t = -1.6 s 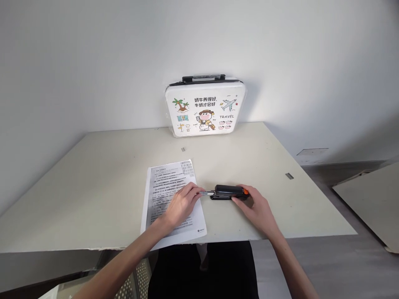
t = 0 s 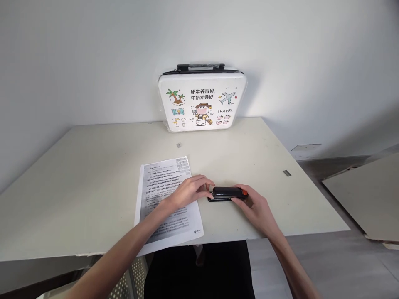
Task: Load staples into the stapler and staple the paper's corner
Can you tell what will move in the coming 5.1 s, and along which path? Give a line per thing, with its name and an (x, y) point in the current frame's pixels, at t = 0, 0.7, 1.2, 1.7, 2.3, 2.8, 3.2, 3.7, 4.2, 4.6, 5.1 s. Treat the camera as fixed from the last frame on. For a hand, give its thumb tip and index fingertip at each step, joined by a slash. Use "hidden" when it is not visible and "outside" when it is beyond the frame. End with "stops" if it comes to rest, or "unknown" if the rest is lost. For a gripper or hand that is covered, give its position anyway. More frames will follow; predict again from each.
black stapler with orange button: (227, 194) (228, 193) (227, 194) (227, 195) (223, 198) (220, 197) stops
printed paper sheets: (168, 202) (163, 206) (175, 213) (183, 223) (186, 223) stops
left hand: (216, 197)/(214, 190) (182, 249)/(186, 214) (185, 256)/(202, 235) (195, 256)/(203, 224) (210, 214)/(210, 185) (215, 214)/(214, 187) (217, 215)/(215, 185) (217, 214)/(215, 185) (217, 214)/(215, 185) stops
right hand: (235, 198)/(234, 190) (234, 197)/(235, 190) (233, 198)/(234, 191) (233, 200)/(234, 192) (214, 176)/(211, 182) (210, 175)/(209, 181) (209, 176)/(207, 181) (208, 177)/(206, 182) (208, 177)/(208, 183) (208, 179)/(207, 180) (208, 179)/(206, 178)

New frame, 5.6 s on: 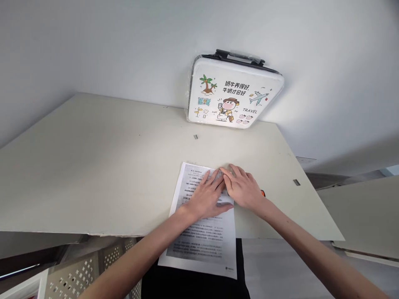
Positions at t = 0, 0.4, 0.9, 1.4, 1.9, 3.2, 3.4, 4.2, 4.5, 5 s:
black stapler with orange button: (246, 190) (240, 191) (245, 194) (252, 198) (259, 204) (277, 190) (283, 190) (279, 190) (233, 189) (220, 188)
printed paper sheets: (202, 215) (201, 216) (187, 211) (187, 214) (185, 208) (216, 186) (235, 184) (270, 178) stops
left hand: (235, 206)/(232, 178) (232, 205)/(229, 176) (200, 185)/(195, 162) (170, 195)/(159, 168) (178, 206)/(179, 179) (202, 193)/(205, 169) (223, 191)/(221, 169) (244, 169)/(241, 159) (201, 180)/(200, 170) (187, 181)/(186, 173)
right hand: (226, 177)/(221, 169) (235, 174)/(226, 171) (247, 199)/(247, 191) (253, 204)/(253, 195) (260, 209)/(258, 199) (276, 195)/(277, 190) (283, 195)/(284, 190) (278, 194)/(279, 189) (232, 192)/(233, 187) (239, 185)/(228, 180)

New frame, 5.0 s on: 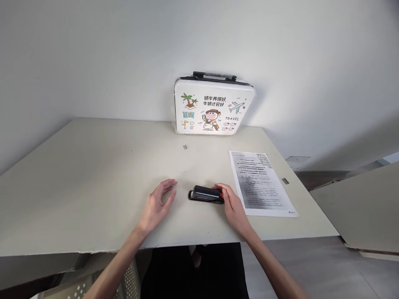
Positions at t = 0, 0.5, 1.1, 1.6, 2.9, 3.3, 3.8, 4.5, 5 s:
black stapler with orange button: (206, 195) (207, 201) (209, 206) (201, 192) (180, 150) stops
longer strip of staples: hidden hidden (169, 200) hidden (219, 194) (292, 182) (290, 184) stops
left hand: (175, 191)/(174, 183) (169, 185)/(179, 185) (171, 190)/(177, 189) (180, 201)/(180, 187) (202, 186)/(212, 188) (198, 192)/(197, 191) (192, 199)/(191, 201) (175, 193)/(171, 203) (175, 192)/(173, 202)
right hand: (224, 190)/(215, 187) (212, 206)/(209, 200) (221, 213)/(211, 211) (200, 197)/(203, 190) (220, 198)/(219, 190) (290, 184)/(288, 179) (290, 195)/(285, 191) (242, 210)/(244, 221) (240, 209)/(247, 225)

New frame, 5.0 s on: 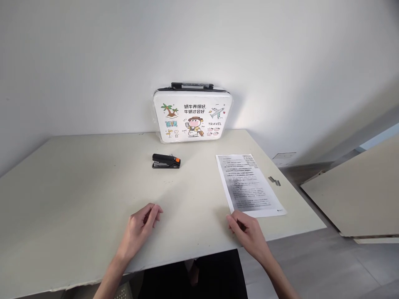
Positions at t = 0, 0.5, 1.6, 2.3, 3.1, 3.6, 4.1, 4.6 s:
black stapler with orange button: (166, 161) (166, 161) (166, 161) (166, 161) (166, 161) (165, 165) (182, 167) (214, 195)
printed paper sheets: (247, 183) (247, 183) (243, 183) (194, 223) (143, 236) (142, 233) (145, 219) (145, 219)
left hand: (159, 208)/(160, 218) (159, 208)/(160, 218) (161, 210)/(161, 219) (161, 213)/(163, 219) (142, 223)/(146, 204) (138, 221)/(137, 204) (135, 220)/(134, 205) (139, 207)/(140, 192)
right hand: (228, 217)/(237, 233) (252, 210)/(248, 201) (251, 207)/(252, 191) (203, 249)/(203, 226) (156, 268)/(157, 248) (174, 178)/(169, 166) (186, 172)/(187, 166) (222, 198)/(219, 191)

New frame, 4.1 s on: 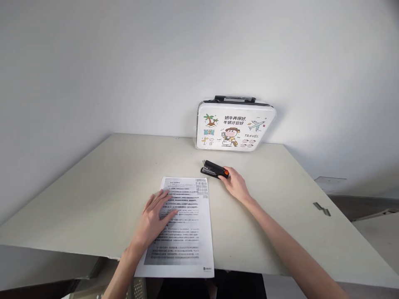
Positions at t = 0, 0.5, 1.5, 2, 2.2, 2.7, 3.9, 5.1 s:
black stapler with orange button: (214, 170) (248, 204) (251, 207) (251, 208) (251, 207) (250, 207) (250, 206) (253, 210)
short strip of staples: (204, 161) (204, 161) (204, 161) (204, 161) (206, 158) (206, 160) (230, 205) hidden
left hand: (175, 210)/(173, 196) (179, 200)/(180, 186) (234, 207)/(231, 205) (208, 159)/(210, 157) (207, 158)/(205, 160) (208, 160)/(206, 160) (234, 206)/(232, 205) (242, 217)/(236, 209)
right hand: (221, 176)/(222, 170) (261, 209)/(256, 201) (263, 212)/(261, 204) (263, 212)/(261, 205) (263, 212)/(260, 205) (262, 212)/(260, 204) (264, 215)/(262, 206) (266, 216)/(262, 208)

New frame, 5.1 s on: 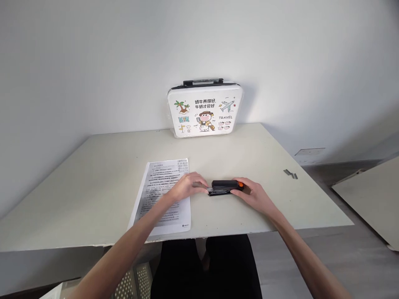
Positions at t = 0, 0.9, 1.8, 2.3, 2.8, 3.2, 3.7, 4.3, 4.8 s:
black stapler with orange button: (226, 188) (225, 187) (225, 187) (222, 188) (218, 188) (217, 189) (218, 189) (226, 185) (219, 186)
printed paper sheets: (162, 194) (162, 194) (181, 215) (185, 215) (190, 216) stops
left hand: (210, 193)/(208, 188) (204, 194)/(204, 183) (192, 267)/(205, 234) (209, 201)/(211, 179) (217, 200)/(215, 176) (219, 201)/(218, 178) (219, 201)/(218, 179) (219, 199)/(215, 175) (192, 208)/(191, 181)
right hand: (232, 190)/(231, 183) (232, 189)/(231, 183) (231, 191)/(231, 184) (219, 172)/(216, 172) (207, 170)/(205, 170) (207, 170)/(205, 173) (206, 173)/(205, 174) (208, 177)/(204, 171) (211, 174)/(208, 177)

